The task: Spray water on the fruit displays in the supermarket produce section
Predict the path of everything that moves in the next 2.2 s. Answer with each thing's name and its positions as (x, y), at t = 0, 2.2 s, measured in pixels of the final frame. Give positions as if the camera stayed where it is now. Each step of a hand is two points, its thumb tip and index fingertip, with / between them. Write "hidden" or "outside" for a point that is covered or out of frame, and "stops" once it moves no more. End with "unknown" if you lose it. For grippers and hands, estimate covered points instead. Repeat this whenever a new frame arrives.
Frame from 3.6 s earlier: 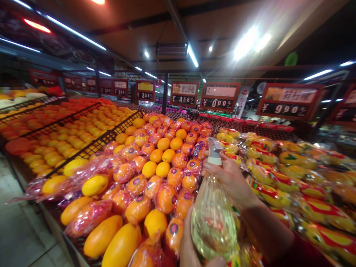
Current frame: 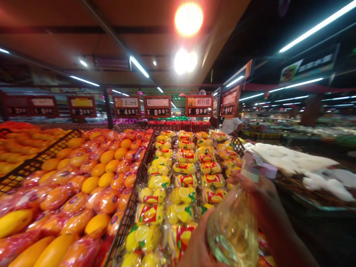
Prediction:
clear spray bottle with gray nozzle: (235, 219) outside
right hand: (234, 172)/(234, 168) outside

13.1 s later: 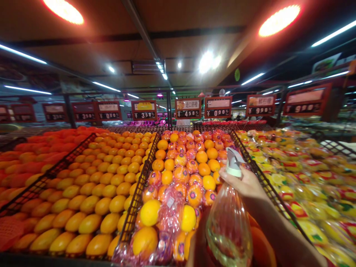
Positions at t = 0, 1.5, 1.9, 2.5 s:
clear spray bottle with gray nozzle: (229, 215) (245, 224) (240, 221) (232, 216)
right hand: (219, 172)/(220, 168) (239, 177)/(240, 174) (234, 176)/(235, 174) (225, 178)/(225, 176)

